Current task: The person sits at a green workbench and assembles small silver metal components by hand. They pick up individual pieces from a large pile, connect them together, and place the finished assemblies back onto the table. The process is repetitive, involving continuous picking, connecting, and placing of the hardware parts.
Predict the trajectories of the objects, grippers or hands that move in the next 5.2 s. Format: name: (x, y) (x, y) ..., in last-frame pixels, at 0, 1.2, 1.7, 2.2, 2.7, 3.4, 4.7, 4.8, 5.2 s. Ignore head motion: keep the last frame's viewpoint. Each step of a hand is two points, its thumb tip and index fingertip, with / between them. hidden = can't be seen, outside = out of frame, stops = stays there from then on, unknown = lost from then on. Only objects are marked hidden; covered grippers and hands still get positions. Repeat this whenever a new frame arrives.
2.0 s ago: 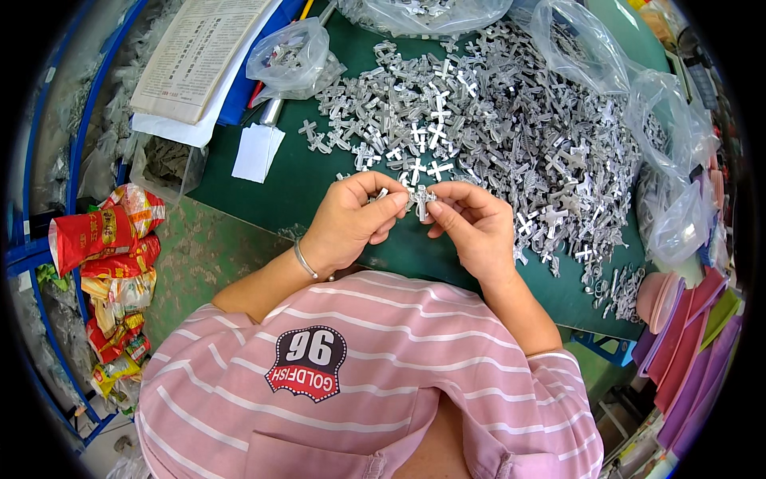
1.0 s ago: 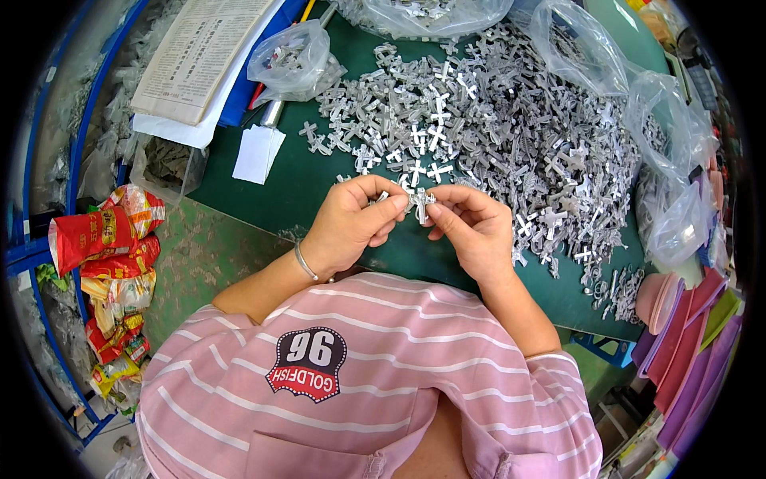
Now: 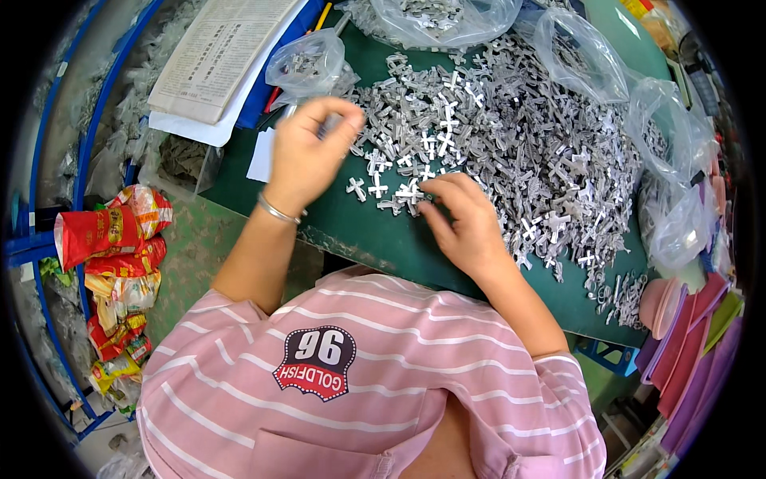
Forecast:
handful of silver metal crosses: hidden (387, 200) (388, 202) (381, 210) (393, 214) (368, 214) (368, 215) (359, 215) (362, 200)
small silver metal cross: (410, 192) (428, 199) (429, 203) (384, 216) hidden hidden hidden hidden hidden
small silver metal cross: (407, 207) (407, 207) (407, 207) (407, 207) (433, 210) hidden hidden hidden hidden
left hand: (354, 121)/(353, 114) (408, 209)/(411, 198) (409, 208)/(411, 202) (395, 181)/(407, 190) (419, 221)/(420, 212) (384, 182)/(394, 186) (379, 179)/(388, 186) (376, 180)/(379, 183) (389, 193)/(390, 187)
right hand: (432, 204)/(432, 190) (448, 190)/(437, 185) (449, 193)/(440, 187) (445, 207)/(440, 199) (438, 222)/(437, 201) (431, 207)/(430, 190) (429, 202)/(427, 193) (429, 200)/(431, 190) (423, 200)/(424, 192)

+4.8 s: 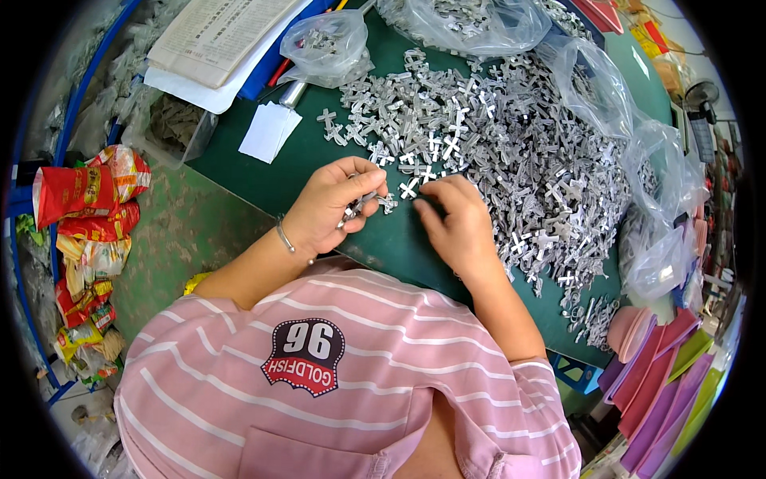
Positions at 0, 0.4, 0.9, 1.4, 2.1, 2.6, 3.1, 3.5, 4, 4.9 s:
handful of silver metal crosses: (356, 207) (360, 192) (375, 205) (379, 219) (372, 202) (381, 219) (361, 182) (379, 213) (380, 207) (285, 55)
small silver metal cross: hidden hidden (431, 202) (391, 217) hidden hidden hidden hidden hidden hidden
small silver metal cross: hidden hidden hidden hidden (416, 201) (397, 210) hidden hidden hidden hidden
small silver metal cross: hidden hidden hidden hidden hidden hidden (421, 189) (422, 202) (421, 209) hidden
left hand: (378, 174)/(381, 177) (390, 189)/(391, 182) (407, 209)/(410, 207) (399, 196)/(408, 202) (399, 189)/(403, 189) (398, 185)/(409, 194) (364, 153)/(383, 156) (403, 188)/(412, 196) (402, 192)/(407, 193) (311, 48)/(301, 44)
right hand: (427, 202)/(431, 192) (420, 200)/(423, 193) (449, 205)/(436, 211) (428, 216)/(422, 204) (429, 196)/(417, 193) (424, 216)/(421, 207) (429, 200)/(435, 190) (440, 205)/(450, 192) (442, 200)/(450, 187) (506, 186)/(495, 194)

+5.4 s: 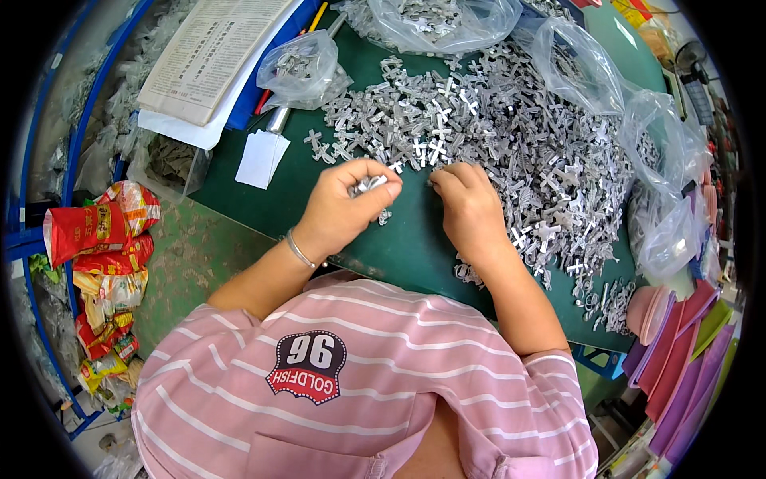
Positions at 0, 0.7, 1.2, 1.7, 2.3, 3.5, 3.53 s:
handful of silver metal crosses: (369, 186) (378, 203) (331, 210) (357, 219) (312, 197) (347, 231) (346, 230)
small silver metal cross: (431, 182) (421, 207) hidden hidden hidden hidden hidden
small silver metal cross: (383, 217) (381, 215) (379, 214) (404, 208) hidden hidden hidden
left hand: (394, 188)/(396, 183) (400, 199)/(406, 204) (340, 169)/(354, 175) (382, 210)/(387, 210) (316, 155)/(328, 162) (353, 192)/(372, 200) (351, 192)/(370, 197)
right hand: (447, 192)/(438, 178) (435, 210)/(430, 199) (392, 223)/(391, 202) (412, 225)/(418, 195) (387, 202)/(386, 191) (391, 189)/(387, 181) (387, 184)/(381, 175)

